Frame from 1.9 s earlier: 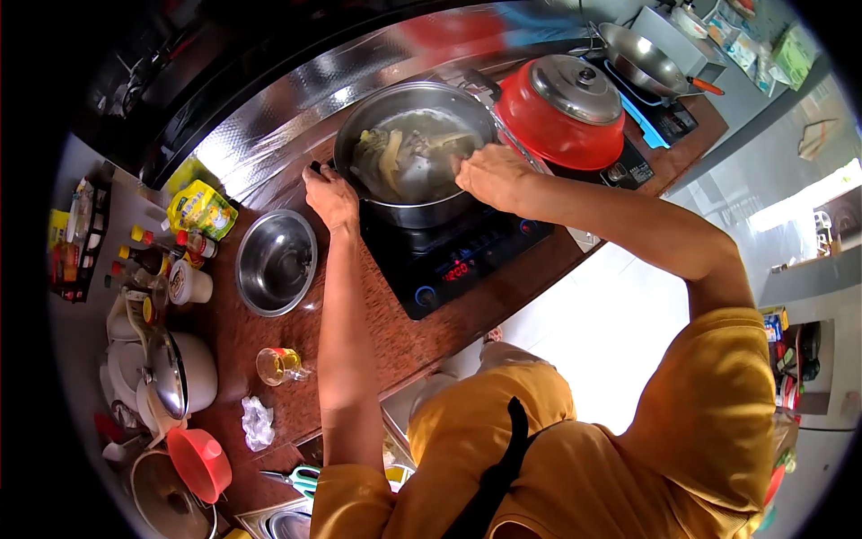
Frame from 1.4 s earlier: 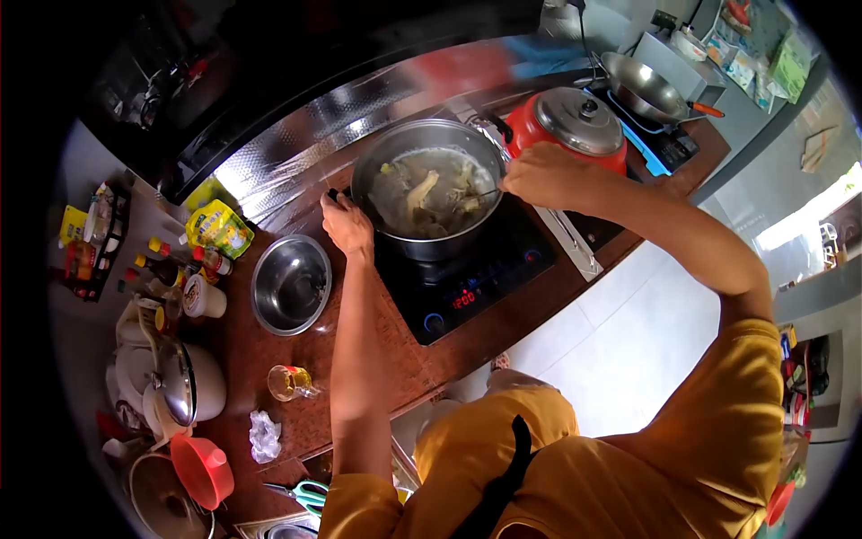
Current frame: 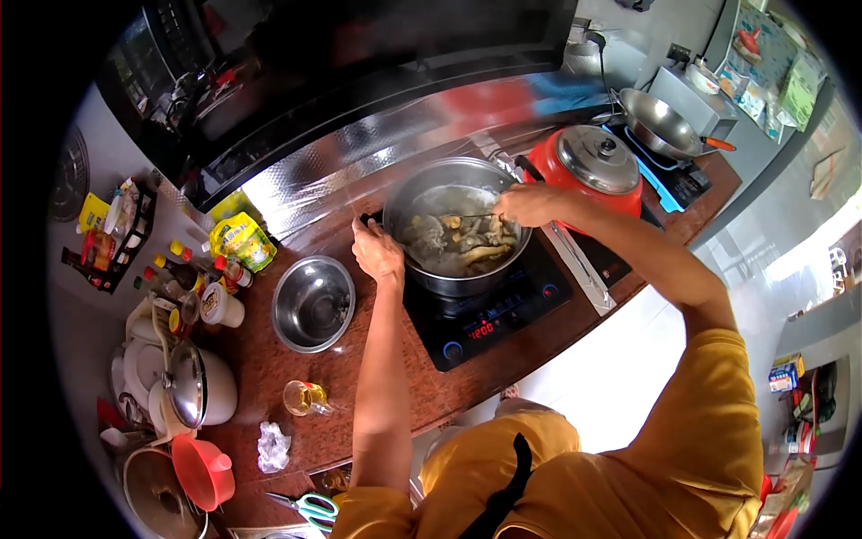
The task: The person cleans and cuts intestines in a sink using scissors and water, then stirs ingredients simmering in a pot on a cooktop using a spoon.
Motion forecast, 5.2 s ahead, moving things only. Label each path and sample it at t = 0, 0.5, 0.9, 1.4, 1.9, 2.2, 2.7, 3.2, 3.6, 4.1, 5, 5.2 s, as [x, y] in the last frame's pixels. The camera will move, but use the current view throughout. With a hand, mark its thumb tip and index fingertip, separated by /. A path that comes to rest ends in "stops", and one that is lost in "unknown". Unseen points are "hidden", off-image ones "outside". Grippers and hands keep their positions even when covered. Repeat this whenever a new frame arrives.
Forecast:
long-handled steel ladle: [477, 216] [497, 200] [467, 211] [489, 232] [514, 216] [511, 206] [478, 228] [482, 233] [493, 235] [468, 222] [502, 243] [497, 248]
right hand: [515, 217]/[504, 218] [550, 186]/[533, 184] [487, 209]/[484, 210] [529, 224]/[526, 225] [583, 200]/[550, 199] [587, 190]/[553, 188] [513, 236]/[498, 224] [511, 240]/[511, 242] [520, 225]/[523, 225] [501, 234]/[497, 232] [519, 240]/[518, 244] [515, 244]/[514, 253]

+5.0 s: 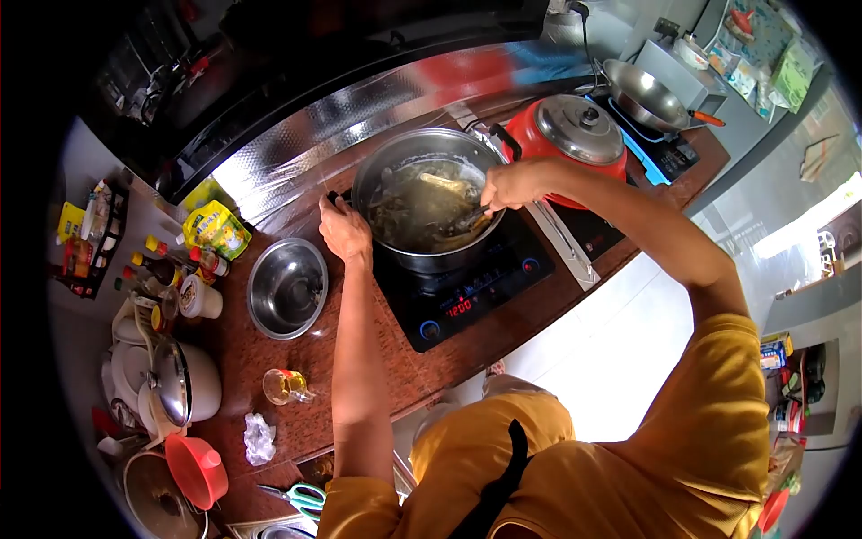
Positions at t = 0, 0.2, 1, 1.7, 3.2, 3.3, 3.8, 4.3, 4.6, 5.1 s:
long-handled steel ladle: [475, 216] [470, 221] [487, 157] [490, 193] [478, 212] [480, 211] [448, 204] [473, 209] [471, 201] [480, 176]
right hand: [493, 213]/[494, 217] [490, 217]/[489, 226] [522, 188]/[517, 181] [510, 185]/[514, 191] [508, 212]/[509, 214] [509, 211]/[510, 212] [464, 223]/[463, 216] [498, 226]/[495, 227] [513, 191]/[503, 195] [530, 183]/[527, 183]

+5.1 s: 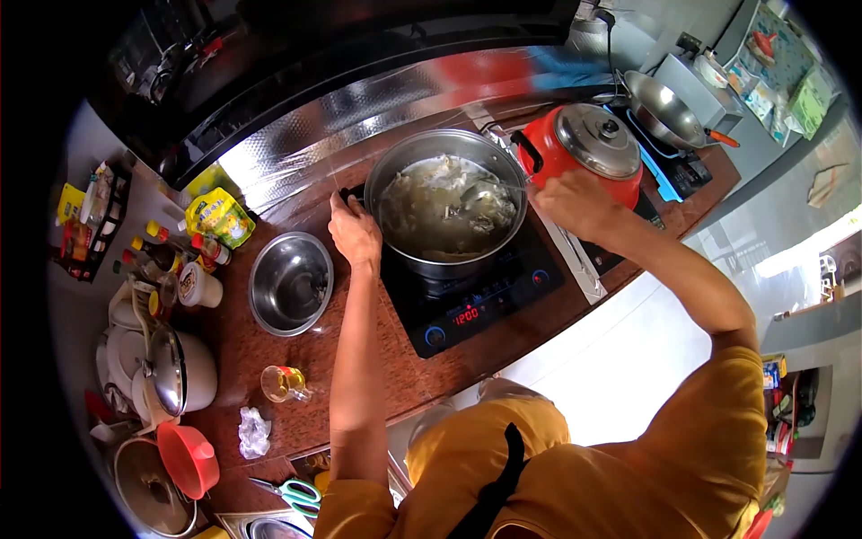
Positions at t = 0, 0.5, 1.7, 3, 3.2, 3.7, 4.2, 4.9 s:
long-handled steel ladle: [501, 186] [470, 173] [508, 199] [492, 220] [489, 223] [462, 207] [500, 224] [476, 227]
right hand: [552, 198]/[548, 198] [520, 196]/[507, 190] [578, 243]/[563, 217] [534, 243]/[523, 232] [519, 246]/[511, 230] [501, 239]/[503, 243] [526, 246]/[525, 249] [500, 222]/[500, 224]

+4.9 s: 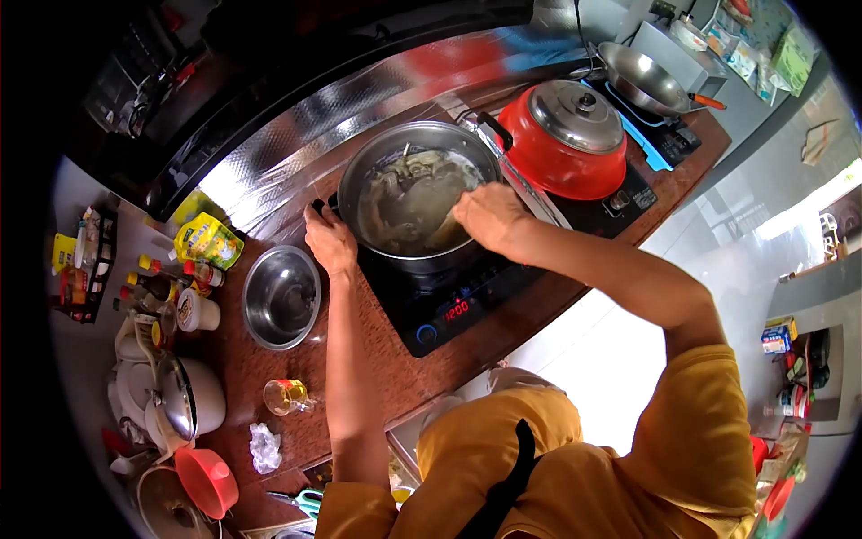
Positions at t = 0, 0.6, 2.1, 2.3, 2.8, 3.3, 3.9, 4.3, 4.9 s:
long-handled steel ladle: [451, 220] [457, 203] [456, 157] [468, 175] [486, 163] [463, 178] [418, 197] [483, 186] [436, 191]
right hand: [475, 212]/[476, 214] [478, 204]/[483, 210] [488, 175]/[492, 180] [487, 203]/[491, 208] [541, 188]/[540, 191] [493, 199]/[493, 202] [462, 207]/[451, 198] [529, 170]/[522, 167] [492, 185]/[484, 184]

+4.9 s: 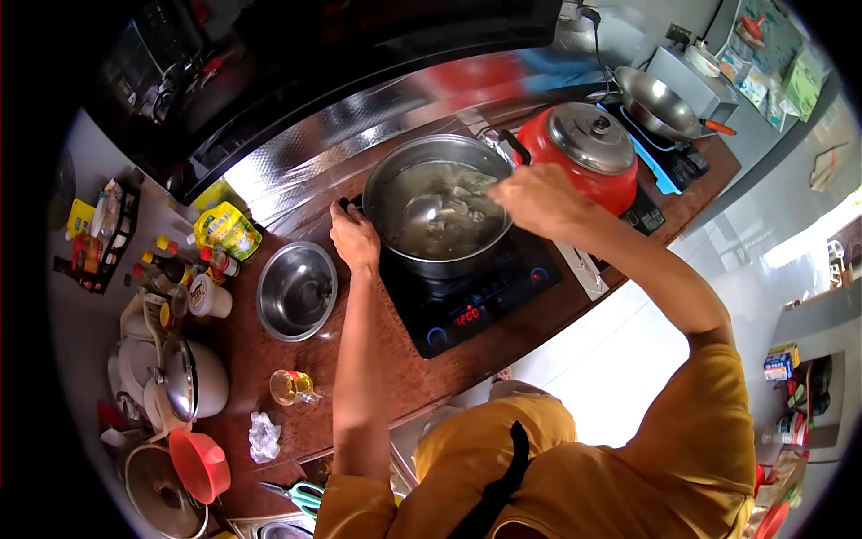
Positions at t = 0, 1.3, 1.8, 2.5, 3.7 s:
long-handled steel ladle: [455, 201] [317, 303] [312, 305] [312, 305] hidden
left hand: [351, 204]/[340, 201] [380, 398]/[383, 390] [386, 387]/[393, 382] [422, 354]/[423, 352] [598, 219]/[594, 221]
right hand: [510, 196]/[503, 194] [333, 332]/[328, 333] [454, 349]/[457, 332] [568, 301]/[573, 260] [685, 207]/[683, 197]

